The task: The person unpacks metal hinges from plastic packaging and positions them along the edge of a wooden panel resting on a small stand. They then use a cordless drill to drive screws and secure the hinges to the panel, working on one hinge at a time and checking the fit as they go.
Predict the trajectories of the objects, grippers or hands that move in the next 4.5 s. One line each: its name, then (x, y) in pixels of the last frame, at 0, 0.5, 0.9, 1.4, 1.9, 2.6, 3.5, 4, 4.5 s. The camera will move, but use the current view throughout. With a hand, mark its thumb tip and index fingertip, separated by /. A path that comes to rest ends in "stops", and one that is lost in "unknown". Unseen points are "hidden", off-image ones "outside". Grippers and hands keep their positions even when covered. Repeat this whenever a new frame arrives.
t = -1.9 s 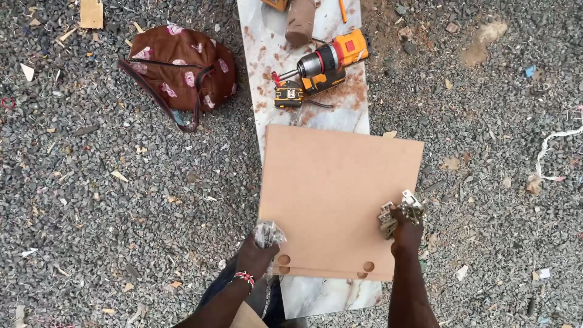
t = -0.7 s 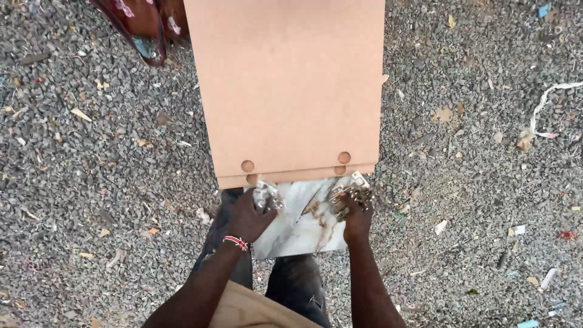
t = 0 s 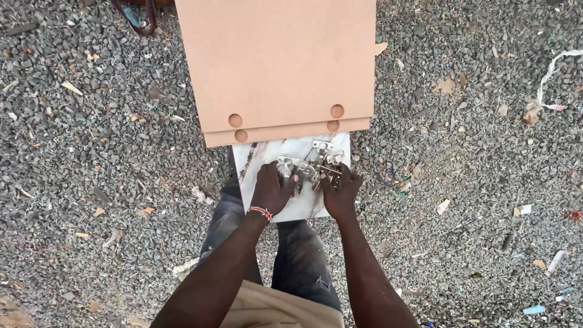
bunch of plastic-wrapped hinges: (296, 171) (284, 175) stops
bunch of bare metal hinges: (327, 162) (315, 164) stops
silver cabinet hinge: hidden (260, 164) (276, 131) (275, 106) (287, 58) (305, 48) (283, 29) stops
clear plastic hinge bag: hidden (263, 163) (281, 133) (284, 113) (300, 74) (296, 65) (314, 43) (338, 4) outside
left hand: (296, 175)/(277, 164) (262, 147)/(268, 147) (271, 128)/(280, 121) (272, 90)/(261, 114) (295, 92)/(280, 112) (234, 56)/(251, 69) (258, 62)/(264, 76) (264, 75)/(264, 84) (293, 168)/(289, 158)
right hand: (325, 176)/(345, 170) (325, 177)/(344, 171) (265, 144)/(266, 130) (279, 101)/(268, 118) (296, 56)/(288, 77) (322, 37)/(312, 55) outside (330, 49)/(350, 13) (327, 170)/(326, 166)

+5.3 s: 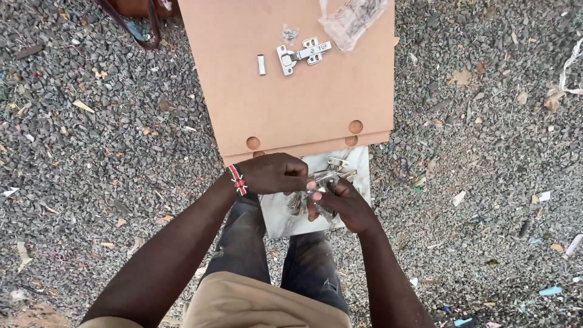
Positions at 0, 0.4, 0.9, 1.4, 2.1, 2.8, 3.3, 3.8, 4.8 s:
silver cabinet hinge: (325, 189) (319, 142) (323, 73) (330, 67) (319, 123) (329, 150) (317, 157) (292, 153) (302, 147)
clear plastic hinge bag: (323, 191) (318, 138) (325, 76) (330, 63) (319, 120) (329, 150) (315, 166) (293, 173) (315, 180)
torn scrap of clear plastic: hidden hidden hidden (272, 67) (248, 61) stops
left hand: (309, 185)/(302, 190) (303, 134)/(294, 150) (324, 110)/(323, 114) (273, 75)/(278, 66) (312, 110)/(315, 104) (327, 147)/(330, 134) (310, 137)/(320, 132) (277, 137)/(288, 128) (282, 130)/(290, 121)
right hand: (314, 195)/(309, 190) (310, 139)/(307, 151) (322, 49)/(325, 68) (342, 36)/(338, 56) (328, 109)/(315, 129) (329, 149)/(322, 154) (330, 137)/(324, 142) (312, 159)/(306, 178) (318, 205)/(313, 221)

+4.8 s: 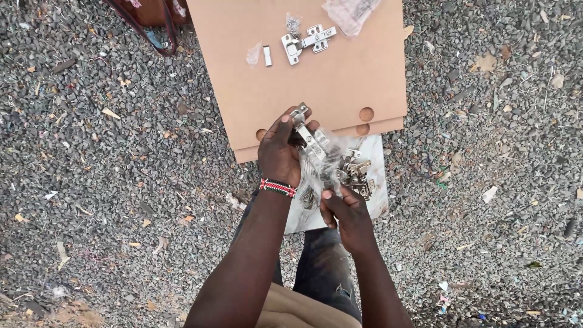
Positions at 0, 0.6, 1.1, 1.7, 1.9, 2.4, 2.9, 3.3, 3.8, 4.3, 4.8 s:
silver cabinet hinge: (305, 43) (305, 43) (305, 43) (305, 43) (305, 43) (305, 43) (306, 42) (307, 47) (334, 61) (376, 142) (370, 137)
silver cabinet hinge: (308, 135) (278, 98) (273, 120) (271, 109) (267, 126) (265, 162) (276, 163) (280, 160) (277, 158) stops
clear plastic hinge bag: (322, 167) (455, 117) hidden hidden hidden hidden hidden hidden hidden hidden hidden
left hand: (287, 117)/(295, 108) (260, 78)/(266, 73) (278, 107)/(268, 103) (269, 91)/(266, 93) (263, 107)/(261, 110) (262, 151)/(257, 152) (270, 156)/(264, 164) (274, 149)/(269, 164) (272, 146)/(275, 166) (267, 143)/(279, 171) (267, 143)/(268, 184)
right hand: (326, 192)/(322, 209) (436, 198)/(413, 191) (342, 194)/(366, 184) (353, 191)/(366, 190) (358, 175)/(369, 170) (355, 160)/(366, 160) (328, 54)/(314, 32) (326, 55)/(321, 40) (338, 78)/(349, 65) (378, 142)/(376, 147) (373, 136)/(369, 142)

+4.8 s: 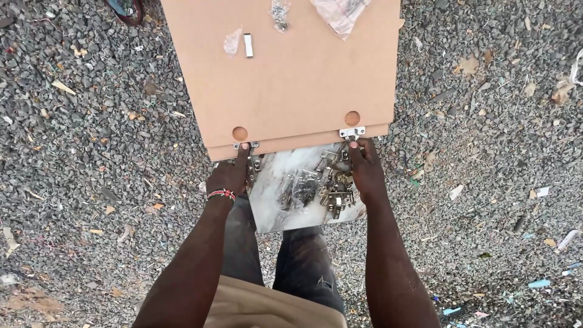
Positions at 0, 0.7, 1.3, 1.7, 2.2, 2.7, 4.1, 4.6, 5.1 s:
bunch of bare metal hinges: (337, 186) (337, 186) (337, 186) (337, 186) (337, 186) (337, 186) (330, 187) (324, 194) (324, 194)
left hand: (244, 142)/(242, 185) (293, 169)/(285, 176) (263, 144)/(227, 114) (265, 145)/(228, 116) (268, 146)/(228, 118) (252, 145)/(227, 119) (319, 193)/(325, 177) (274, 163)/(266, 141) (262, 163)/(248, 133)
right hand: (356, 143)/(351, 147) (351, 141)/(346, 147) (351, 137)/(346, 148) (351, 137)/(347, 150) (355, 136)/(351, 147) (347, 141)/(359, 166) (322, 195)/(350, 178) (336, 178)/(356, 159) (333, 146)/(348, 114)

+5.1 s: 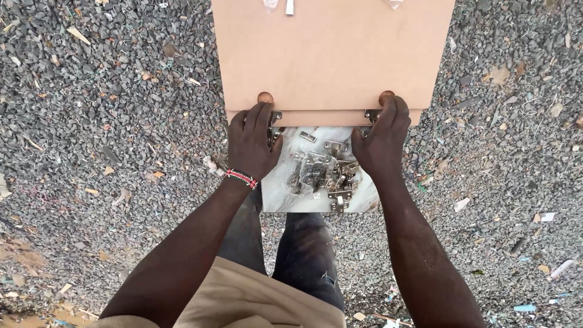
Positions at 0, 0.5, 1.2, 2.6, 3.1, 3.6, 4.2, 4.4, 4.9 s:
small packet of screws: outside outside outside outside outside (327, 7) (326, 27) (324, 43) (327, 56)
left hand: (280, 139)/(271, 104) (286, 129)/(269, 103) (285, 133)/(271, 106) (272, 146)/(272, 121) (277, 138)/(273, 131) (323, 19)/outside (323, 24)/(326, 22) (312, 53)/(307, 58) (323, 62)/(307, 69)
right hand: (357, 131)/(380, 98) (357, 133)/(383, 107) (355, 135)/(383, 110) (370, 137)/(374, 121) (365, 135)/(375, 124) (324, 87)/(326, 81) (323, 36)/(327, 32) (324, 51)/(321, 46) (326, 69)/(324, 64)

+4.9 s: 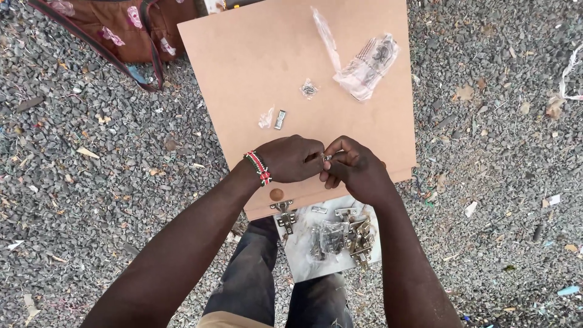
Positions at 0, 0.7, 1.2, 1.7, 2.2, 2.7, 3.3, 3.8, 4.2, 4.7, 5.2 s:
small packet of screws: (325, 158) (338, 153) (329, 147) (331, 145) (328, 148) (325, 153) (322, 145) (318, 149) (308, 138) (195, 86) hidden
left hand: (322, 160)/(310, 167) (330, 153)/(331, 168) (330, 153)/(317, 165) (326, 130)/(306, 139) (325, 156)/(328, 141) (320, 153)/(318, 149) (311, 145)/(311, 143) (312, 153)/(310, 151) (309, 136)/(305, 136) (204, 93)/(184, 88) (327, 179)/(329, 185)
right hand: (326, 164)/(323, 160) (341, 156)/(339, 160) (333, 149)/(325, 142) (335, 144)/(332, 137) (330, 140)/(323, 133) (326, 143)/(317, 140) (334, 139)/(320, 133) (328, 142)/(312, 132) (334, 138)/(315, 132) (347, 119)/(337, 113) (361, 114)/(339, 111)

